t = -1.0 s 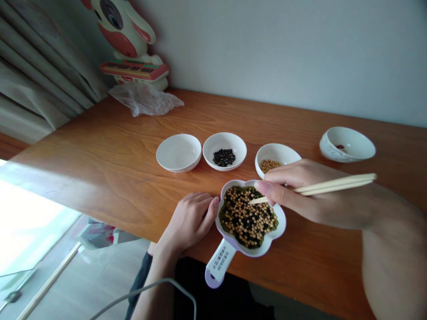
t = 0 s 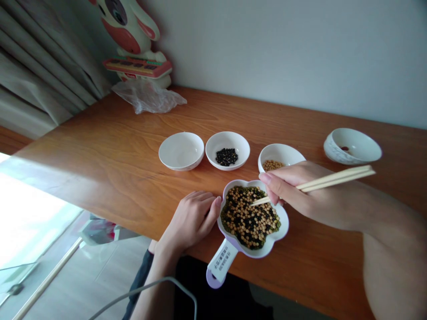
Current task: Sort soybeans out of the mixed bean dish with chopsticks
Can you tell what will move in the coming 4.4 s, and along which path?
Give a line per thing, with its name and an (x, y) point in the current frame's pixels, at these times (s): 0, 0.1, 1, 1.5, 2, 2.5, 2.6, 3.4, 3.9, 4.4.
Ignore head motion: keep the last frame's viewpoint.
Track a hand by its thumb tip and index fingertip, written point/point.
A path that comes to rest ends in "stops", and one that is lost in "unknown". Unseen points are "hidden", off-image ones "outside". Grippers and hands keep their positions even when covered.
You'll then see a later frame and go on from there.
pair of light wooden chopsticks: (312, 186) (323, 189) (324, 188) (317, 189) (313, 188) (310, 187) (310, 186) (312, 186) (317, 184) (311, 186)
right hand: (267, 184)/(279, 201) (268, 185)/(284, 203) (267, 181)/(279, 202) (264, 180)/(275, 201) (262, 176)/(274, 201) (262, 175)/(274, 200) (262, 174)/(272, 199) (265, 173)/(275, 200) stops

